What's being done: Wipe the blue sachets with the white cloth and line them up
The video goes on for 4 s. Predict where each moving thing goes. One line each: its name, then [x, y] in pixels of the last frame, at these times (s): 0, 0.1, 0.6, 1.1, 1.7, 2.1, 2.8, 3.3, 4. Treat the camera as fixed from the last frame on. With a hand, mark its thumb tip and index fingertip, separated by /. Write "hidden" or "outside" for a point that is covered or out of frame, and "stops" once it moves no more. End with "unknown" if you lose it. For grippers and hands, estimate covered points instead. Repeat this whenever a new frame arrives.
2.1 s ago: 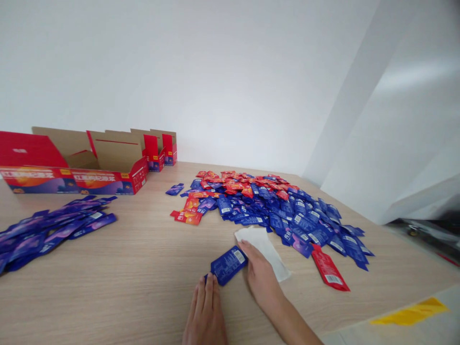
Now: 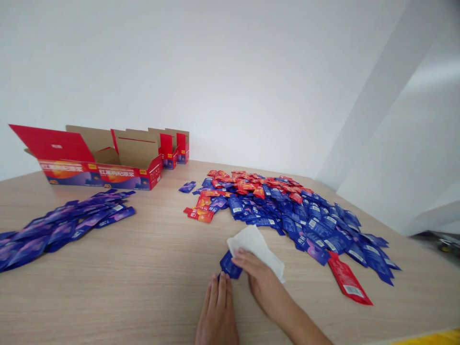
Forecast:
white cloth: [257, 249] [273, 244] [275, 255] [275, 259] [276, 253] [259, 257] [263, 255] [259, 252] [248, 260]
blue sachet: [231, 265] [235, 260] [190, 250] [148, 232] [207, 275] [223, 283] [225, 279] [229, 276] [225, 281]
left hand: [217, 312]/[228, 280] [218, 312]/[228, 280] [173, 293]/[182, 267] [156, 245]/[150, 239] [183, 267]/[191, 254] [209, 303]/[215, 277] [217, 325]/[221, 294] [224, 315]/[221, 287] [222, 318]/[220, 288]
right hand: [250, 272]/[231, 259] [255, 265]/[237, 251] [265, 270]/[250, 258] [265, 274]/[251, 262] [267, 271]/[256, 254] [264, 254]/[259, 252] [246, 268]/[235, 251] [245, 266]/[234, 251] [234, 278]/[231, 254]

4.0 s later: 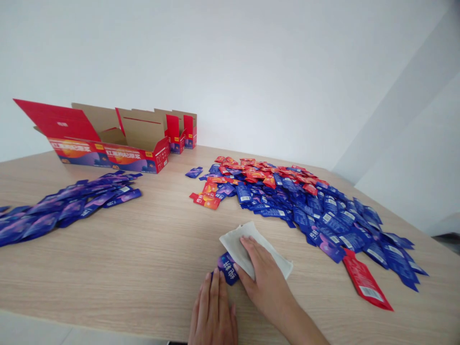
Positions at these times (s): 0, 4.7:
white cloth: [254, 249] [263, 241]
blue sachet: [229, 268] [238, 262]
right hand: [239, 265]/[236, 242] [257, 263]/[240, 245]

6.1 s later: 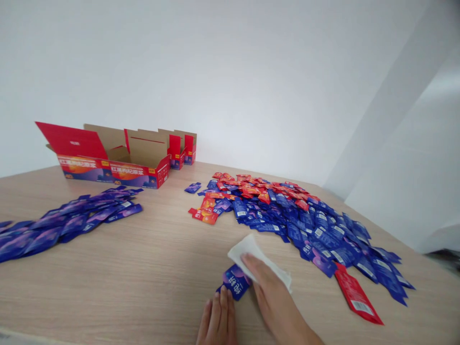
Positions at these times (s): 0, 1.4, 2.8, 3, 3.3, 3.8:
white cloth: [259, 261] [250, 268] [277, 251] [252, 265] [249, 263] [260, 257]
blue sachet: [236, 281] [232, 291] [242, 275] [237, 289] [233, 285] [238, 281]
right hand: [252, 281]/[237, 261] [252, 295]/[232, 274] [265, 270]/[249, 253] [257, 289]/[237, 269] [257, 284]/[234, 264] [263, 278]/[243, 258]

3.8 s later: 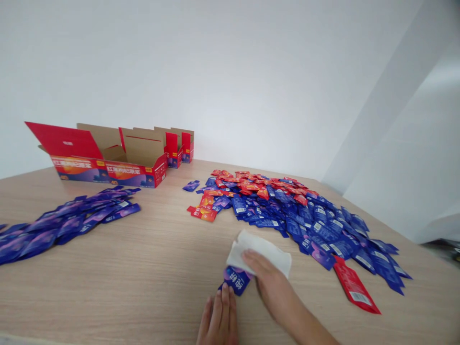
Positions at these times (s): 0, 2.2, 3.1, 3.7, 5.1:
white cloth: [259, 254] hidden [292, 277] [292, 277] [260, 256]
blue sachet: [236, 279] [118, 209] [127, 207] stops
blue sachet: [323, 257] [323, 257] [322, 252] [333, 253] [254, 280]
left hand: [225, 315]/[231, 294] [134, 225]/[127, 217] [199, 252]/[203, 244] [224, 264]/[229, 263] [241, 309]/[245, 286]

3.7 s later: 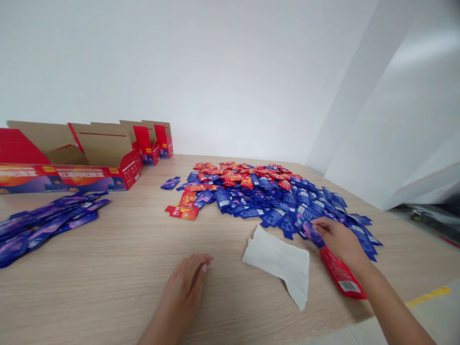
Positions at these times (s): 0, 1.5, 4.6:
white cloth: [279, 262] [245, 247] [255, 254]
blue sachet: [314, 234] [238, 275] hidden
left hand: [204, 266]/[212, 262] [229, 305]/[231, 282] unknown
right hand: [314, 225]/[308, 225] [260, 275]/[247, 248] [261, 277]/[246, 251]

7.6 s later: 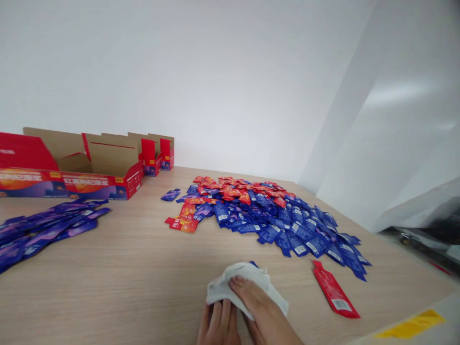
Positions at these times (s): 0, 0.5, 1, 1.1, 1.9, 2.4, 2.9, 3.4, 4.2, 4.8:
white cloth: [246, 287] [281, 263] [274, 274] [267, 278] [273, 268] [273, 254] [264, 273] [286, 259] [277, 267] [274, 254]
blue sachet: [252, 265] [243, 281] [244, 269] [268, 261] [249, 271] [263, 263] [268, 256] [259, 275] [255, 278] [256, 273]
left hand: [228, 318]/[233, 300] [228, 322]/[233, 297] [231, 323]/[231, 296] [232, 318]/[232, 291] [242, 306]/[243, 281] [257, 290]/[256, 265] [247, 309]/[250, 285] [245, 317]/[245, 291] [247, 315]/[248, 292] [248, 313]/[247, 292]
right hand: [256, 302]/[237, 273] [273, 280]/[259, 256] [264, 292]/[245, 266] [263, 293]/[244, 267] [267, 284]/[252, 261] [274, 262]/[267, 251] [267, 286]/[251, 263] [278, 285]/[262, 258] [274, 291]/[258, 263] [267, 275]/[256, 257]

